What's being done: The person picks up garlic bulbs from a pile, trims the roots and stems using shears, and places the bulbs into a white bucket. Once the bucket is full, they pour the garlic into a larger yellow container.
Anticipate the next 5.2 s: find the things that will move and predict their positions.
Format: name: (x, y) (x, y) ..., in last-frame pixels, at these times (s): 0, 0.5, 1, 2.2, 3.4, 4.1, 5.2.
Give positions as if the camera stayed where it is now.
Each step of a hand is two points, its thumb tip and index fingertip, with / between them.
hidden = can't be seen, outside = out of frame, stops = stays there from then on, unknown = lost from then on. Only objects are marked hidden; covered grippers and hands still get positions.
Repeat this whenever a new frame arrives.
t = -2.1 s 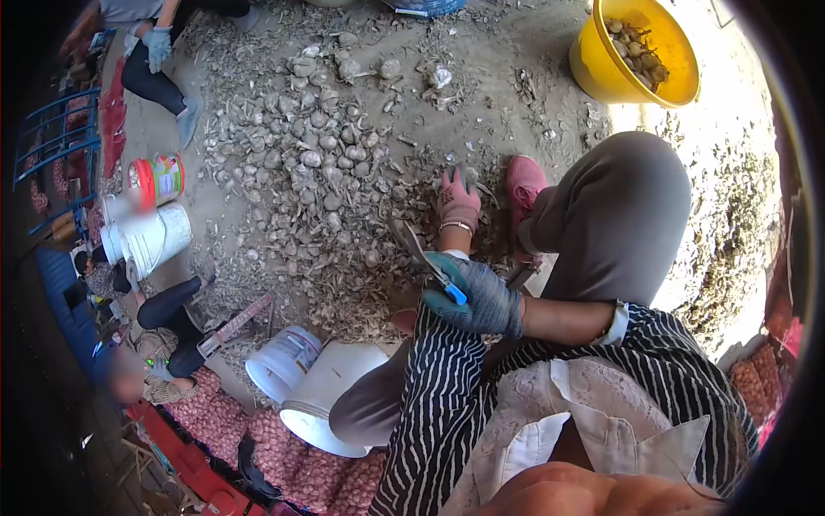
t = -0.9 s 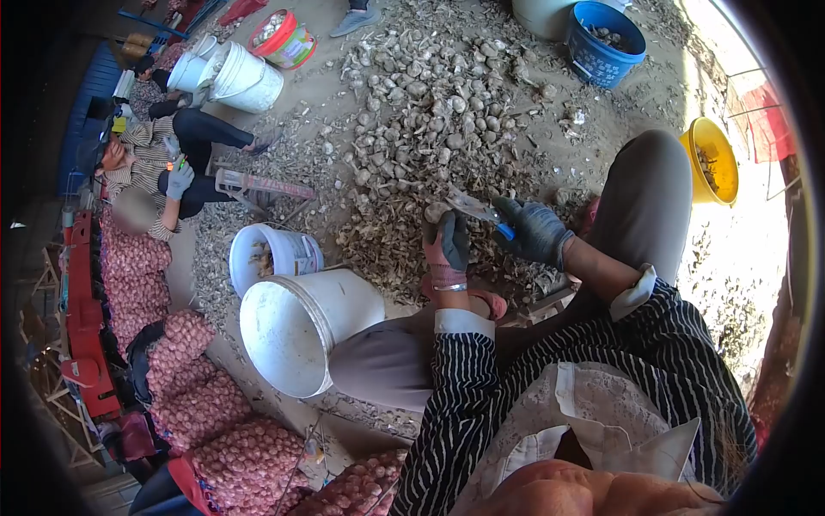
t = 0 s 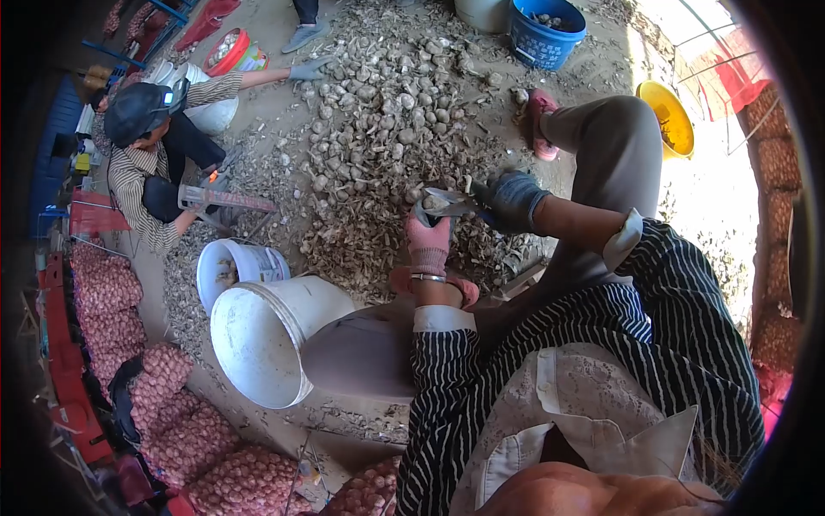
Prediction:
shears with blue and red handles: (462, 204) (504, 202) (494, 202) (510, 154) (509, 154) (484, 171) (475, 207)
garlic bulb: (431, 206) (474, 217) (436, 203) hidden hidden hidden hidden
garlic bulb: hidden hidden hidden hidden hidden (413, 197) (440, 199)
left hand: (448, 209)/(431, 197) (479, 221)/(473, 214) (433, 202)/(440, 196) (467, 218)/(462, 205) (285, 286)/(250, 273) (422, 193)/(416, 200) (455, 216)/(443, 197)
right hand: (482, 212)/(488, 194) (511, 209)/(511, 204) (507, 214)/(507, 202) (500, 152)/(495, 172) (499, 163)/(495, 173) (490, 188)/(497, 183) (493, 223)/(494, 204)

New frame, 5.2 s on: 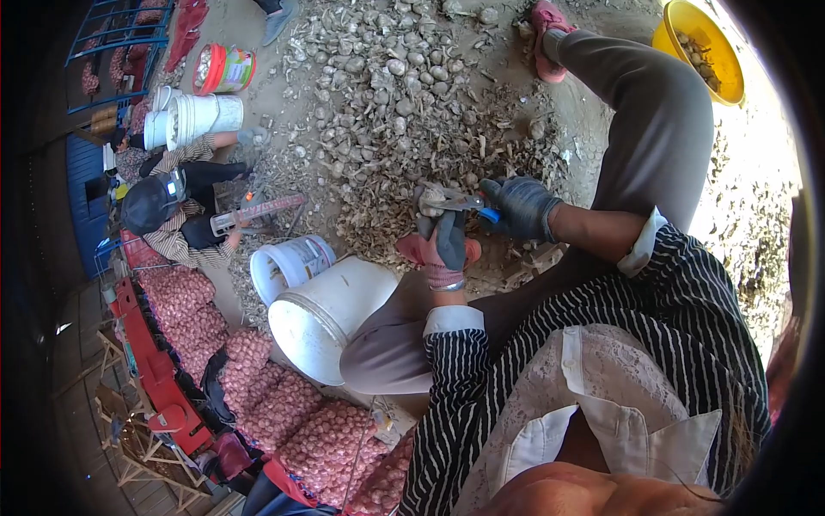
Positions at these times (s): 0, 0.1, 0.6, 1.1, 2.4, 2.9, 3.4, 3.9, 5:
shears with blue and red handles: (469, 204) (469, 202) (466, 213) (475, 196) (484, 129) (461, 204) (470, 212) (466, 192) (472, 220)
garlic bulb: (432, 200) (434, 201) (432, 217) (422, 227) hidden hidden hidden hidden hidden
garlic bulb: hidden hidden hidden hidden (482, 134) (422, 208) (423, 212) (406, 230) hidden
left hand: (449, 216)/(436, 195) (450, 217)/(436, 196) (443, 226)/(423, 206) (432, 236)/(414, 213) (494, 136)/(486, 130) (404, 218)/(420, 201) (423, 219)/(426, 209) (406, 227)/(412, 222) (455, 239)/(453, 227)
right hand: (491, 220)/(492, 195) (492, 220)/(493, 196) (491, 222)/(490, 210) (498, 204)/(500, 194) (479, 149)/(487, 148) (478, 221)/(477, 199) (487, 230)/(487, 216) (471, 220)/(477, 206) (495, 219)/(499, 210)

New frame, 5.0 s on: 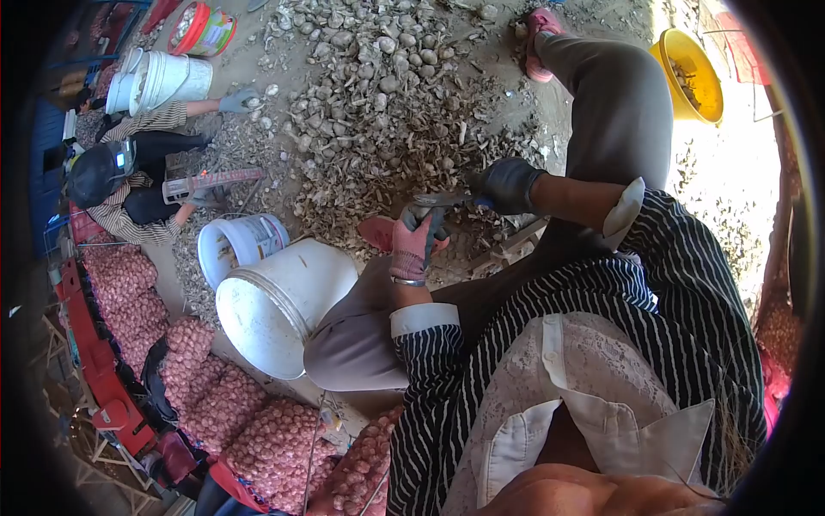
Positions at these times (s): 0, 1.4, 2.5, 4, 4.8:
shears with blue and red handles: (456, 199) (458, 127) (478, 181) (450, 171) (464, 183)
garlic bulb: hidden (384, 120) hidden (397, 190) (404, 188)
left hand: (437, 218)/(435, 205) (394, 119)/(385, 118) (467, 182)/(478, 184) (391, 194)/(405, 179) (413, 193)/(393, 186)
right hand: (482, 198)/(486, 190) (450, 150)/(455, 161) (484, 206)/(479, 192) (453, 196)/(454, 181) (465, 192)/(473, 183)

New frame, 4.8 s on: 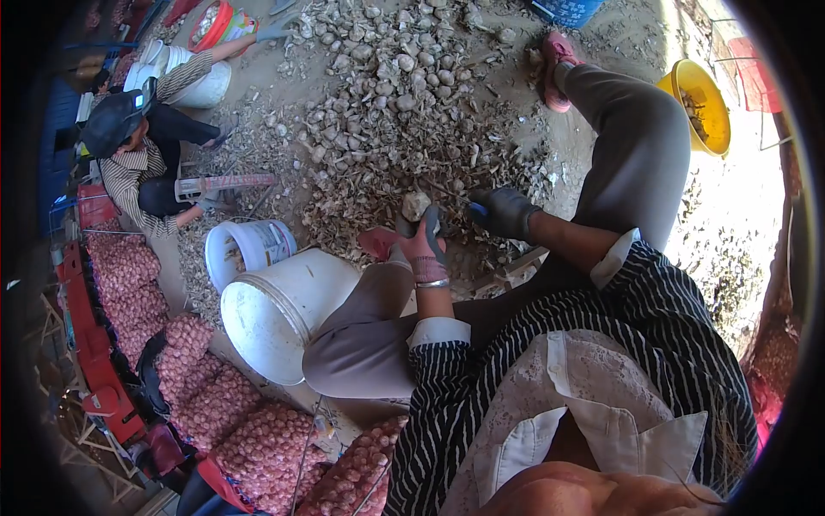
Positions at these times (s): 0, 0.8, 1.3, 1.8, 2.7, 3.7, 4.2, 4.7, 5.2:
shears with blue and red handles: (473, 206) (490, 148) (486, 149) (458, 190) (478, 187) (500, 136) (490, 151) (486, 155) (459, 172)
garlic bulb: hidden hidden (401, 109) (422, 197) (430, 215) (267, 333) hidden hidden hidden
garlic bulb: hidden (417, 79) (417, 79) (417, 79) (417, 79) (417, 79) (417, 79) (416, 100) (421, 173)
left hand: (423, 213)/(405, 204) (392, 118)/(389, 120) (411, 108)/(402, 108) (435, 203)/(420, 192) (443, 223)/(437, 204) (280, 304)/(282, 269) (408, 87)/(398, 88) (424, 106)/(411, 97) (423, 180)/(405, 162)
right hand: (474, 215)/(481, 207) (478, 150)/(477, 168) (474, 162)/(476, 164) (486, 201)/(474, 164) (496, 201)/(499, 193) (489, 144)/(475, 167) (472, 157)/(472, 171) (470, 162)/(470, 173) (478, 184)/(484, 160)

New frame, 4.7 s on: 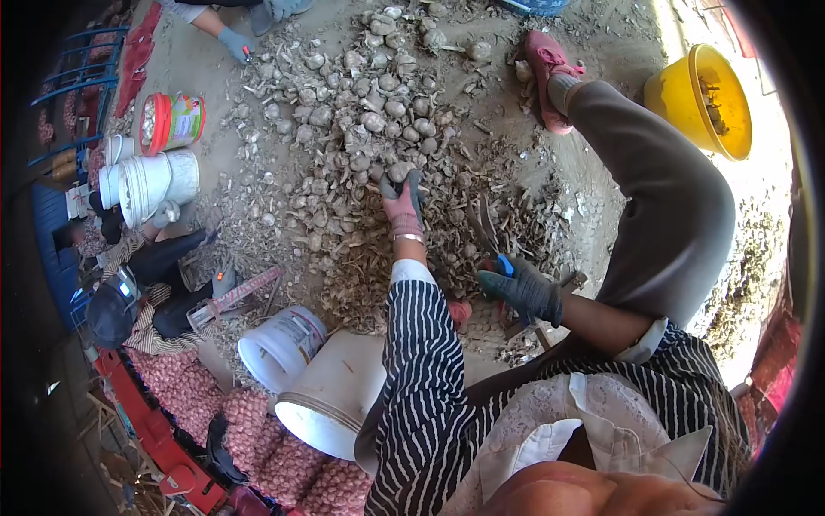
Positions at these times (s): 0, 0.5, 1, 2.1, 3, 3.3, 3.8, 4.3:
shears with blue and red handles: (496, 255) (471, 290) (482, 319) (499, 255) (475, 298) (479, 321) (491, 281) (493, 261)
garlic bulb: (400, 172) (430, 290) (443, 333) hidden hidden hidden hidden hidden
garlic bulb: hidden hidden hidden (359, 163) (436, 304) (439, 329) (336, 449) hidden
left hand: (410, 174)/(392, 165) (434, 294)/(409, 273) (425, 336)/(435, 319) (370, 164)/(344, 159) (407, 311)/(438, 299) (419, 333)/(437, 323) (344, 347)/(346, 321) (367, 140)/(340, 140)
right hand: (480, 277)/(482, 276) (493, 300)/(496, 270) (498, 338)/(504, 312) (483, 272)/(483, 274) (495, 316)/(491, 284) (503, 335)/(506, 313) (479, 300)/(480, 309) (479, 282)/(483, 290)

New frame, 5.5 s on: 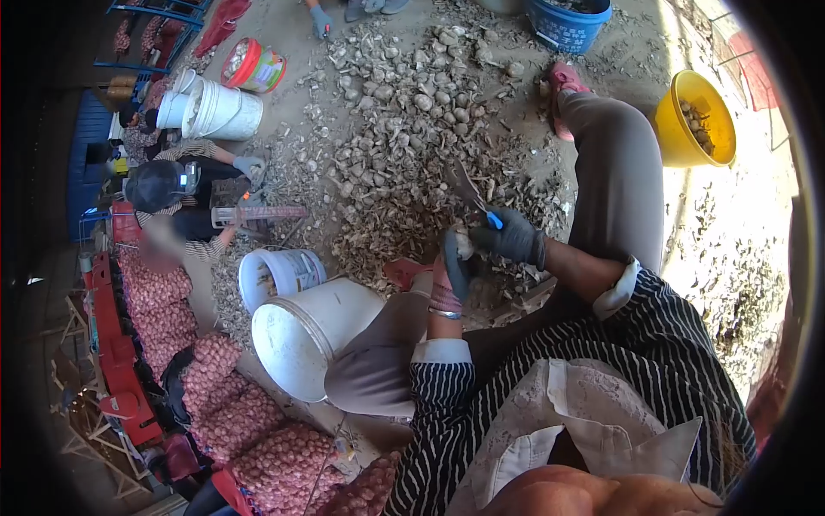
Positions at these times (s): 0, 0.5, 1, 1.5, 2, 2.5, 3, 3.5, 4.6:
shears with blue and red handles: (481, 206) (468, 235) (479, 225) (472, 232) (490, 203) (517, 194) (522, 184) (518, 183) (467, 186)
garlic bulb: (462, 244) (433, 239) (422, 244) (455, 247) (465, 247) (306, 333) hidden hidden hidden
garlic bulb: hidden hidden hidden hidden hidden hidden hidden (458, 96) (440, 183)
left hand: (448, 234)/(472, 231) (439, 245)/(432, 232) (431, 253)/(416, 235) (444, 252)/(462, 238) (466, 255)/(460, 230) (320, 345)/(321, 311) (448, 212)/(449, 205) (474, 107)/(453, 97) (439, 195)/(407, 163)
right hand: (472, 236)/(474, 232) (483, 250)/(485, 222) (478, 247)/(483, 232) (475, 254)/(472, 233) (476, 226)/(469, 226) (510, 199)/(506, 210) (513, 175)/(497, 195) (503, 187)/(491, 198) (478, 207)/(490, 197)

